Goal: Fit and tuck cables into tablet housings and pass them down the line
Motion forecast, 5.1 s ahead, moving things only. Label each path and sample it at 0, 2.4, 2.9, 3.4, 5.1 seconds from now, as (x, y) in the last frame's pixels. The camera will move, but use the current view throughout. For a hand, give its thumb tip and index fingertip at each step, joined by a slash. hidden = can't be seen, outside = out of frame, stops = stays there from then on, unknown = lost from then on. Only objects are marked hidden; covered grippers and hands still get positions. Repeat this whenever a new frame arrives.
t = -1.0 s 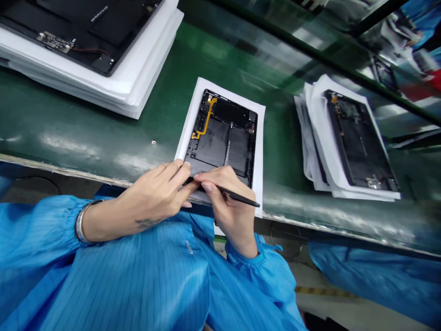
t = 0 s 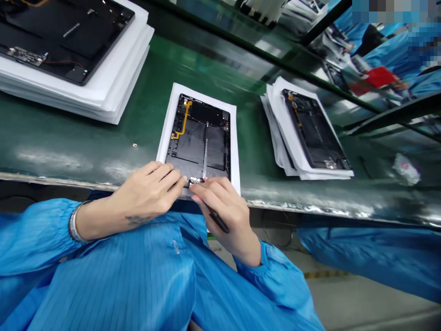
black tablet housing on white foam sheet: (200, 143) hidden hidden hidden outside
black tablet housing on white foam sheet: (314, 130) (323, 125) (322, 130) (326, 129) (204, 153)
right hand: (198, 194)/(188, 191) (340, 171)/(316, 165) (313, 171)/(306, 167) (331, 166)/(314, 167) (194, 184)/(193, 181)

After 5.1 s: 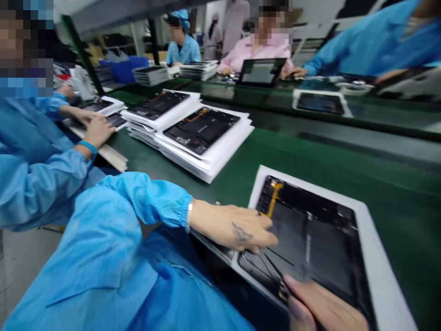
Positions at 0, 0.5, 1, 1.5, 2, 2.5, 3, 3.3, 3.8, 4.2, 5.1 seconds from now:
black tablet housing on white foam sheet: (307, 253) (312, 240) (310, 245) (318, 250) (319, 249) (314, 250) (313, 249) (311, 246) (301, 242) (296, 237) (298, 233)
black plastic spudger tool: hidden hidden (265, 299) (266, 295) (265, 295) (258, 309) (256, 310) (325, 320) hidden hidden hidden
left hand: (257, 248)/(256, 245) (263, 262)/(255, 259) (252, 266)/(260, 263) (247, 252)/(245, 251) (248, 250)/(246, 252) (234, 251)/(239, 252) (219, 249)/(240, 251) (230, 258)/(242, 259) (243, 266)/(263, 244) (242, 267)/(262, 245) (245, 270)/(260, 244)

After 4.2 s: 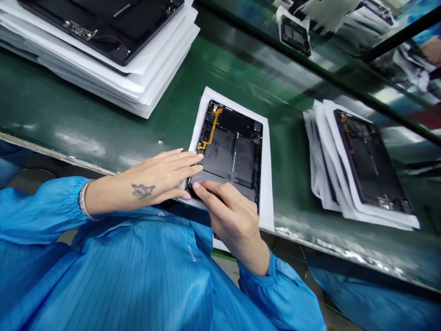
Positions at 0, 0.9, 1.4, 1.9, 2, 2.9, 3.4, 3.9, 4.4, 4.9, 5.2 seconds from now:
black tablet housing on white foam sheet: (229, 154) (232, 150) (232, 155) (240, 160) (238, 159) (236, 155) (235, 155) (236, 154) (234, 158) stops
black plastic spudger tool: hidden hidden hidden (255, 265) (232, 261) (241, 205) (230, 204) (238, 207) (259, 220) (242, 244) (244, 243)
left hand: (187, 193)/(202, 170) (189, 195)/(201, 169) (179, 193)/(197, 165) (178, 190)/(191, 185) (178, 190)/(193, 186) (195, 209)/(201, 187) (187, 203)/(195, 190) (182, 190)/(189, 187) (179, 190)/(189, 189) (203, 200)/(209, 190) (201, 201)/(208, 190)
right hand: (208, 194)/(195, 186) (199, 197)/(197, 196) (205, 193)/(195, 184) (221, 240)/(214, 211) (204, 228)/(204, 209) (217, 192)/(205, 194) (208, 193)/(198, 196) (209, 195)/(202, 197) (229, 203)/(221, 201) (220, 215)/(213, 209) (219, 218)/(211, 208)

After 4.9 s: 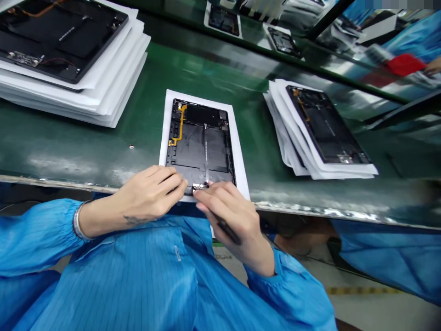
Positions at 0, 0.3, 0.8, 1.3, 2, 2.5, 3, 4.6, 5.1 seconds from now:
black tablet housing on white foam sheet: (201, 147) (201, 148) (203, 149) (221, 149) hidden hidden hidden outside outside
black tablet housing on white foam sheet: (325, 126) (325, 126) (325, 126) (325, 126) (325, 126) (314, 122) (316, 123) (201, 147) (201, 150)
black plastic spudger tool: (222, 223) (223, 223) (227, 225) (261, 211) (266, 207) hidden hidden (247, 198) (180, 203)
left hand: (182, 192)/(187, 182) (180, 194)/(186, 182) (177, 193)/(187, 184) (191, 122)/(184, 112) outside unknown
right hand: (200, 203)/(192, 198) (199, 205)/(190, 198) (204, 208)/(195, 203) (236, 193)/(226, 187) (252, 196)/(244, 180) (364, 171)/(336, 161) (364, 167)/(341, 167) (245, 188)/(206, 172) (178, 178)/(170, 182)

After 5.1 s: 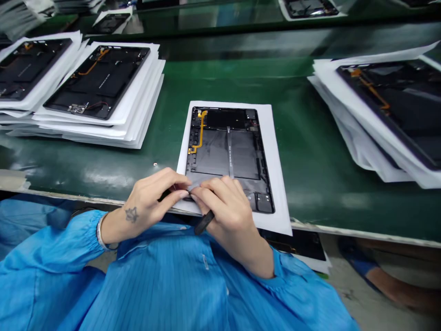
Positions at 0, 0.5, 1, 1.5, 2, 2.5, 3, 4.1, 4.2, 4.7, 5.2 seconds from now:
black tablet housing on white foam sheet: (229, 158) (232, 157) (231, 156) (227, 157) (224, 157) (212, 156) stops
black plastic spudger tool: (205, 221) (207, 216) (204, 227) (200, 228) hidden hidden hidden (260, 205) (289, 216) (230, 252) (252, 220)
left hand: (185, 191)/(190, 190) (186, 188)/(189, 191) (181, 190)/(184, 189) (170, 194)/(180, 186) (176, 198)/(184, 186) (185, 200)/(197, 174) (189, 200)/(198, 176) (174, 195)/(185, 173) (173, 195)/(187, 180) (175, 198)/(189, 189) (195, 209)/(200, 189)
right hand: (200, 193)/(192, 198) (200, 191)/(193, 194) (201, 199)/(188, 193) (199, 200)/(187, 192) (210, 207)/(204, 173) (213, 196)/(191, 189) (203, 200)/(194, 191) (237, 191)/(225, 167) (260, 203)/(231, 180) (211, 218)/(199, 204) (225, 205)/(211, 198)

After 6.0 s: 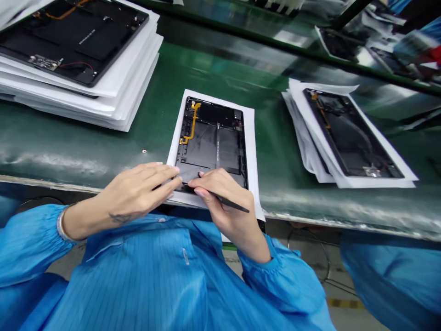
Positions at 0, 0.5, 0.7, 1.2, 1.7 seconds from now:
black tablet housing on white foam sheet: (213, 147) (212, 151) (213, 149) (217, 150) (237, 151)
black plastic spudger tool: (217, 197) (244, 207) (231, 224) (263, 212) (289, 210)
left hand: (171, 190)/(180, 180) (190, 192)/(191, 183) (191, 193)/(195, 184) (184, 182)/(196, 171) (212, 128)/(201, 123)
right hand: (201, 190)/(193, 192) (220, 196)/(209, 195) (210, 205)/(202, 201) (232, 198)/(219, 196) (267, 194)/(253, 188)

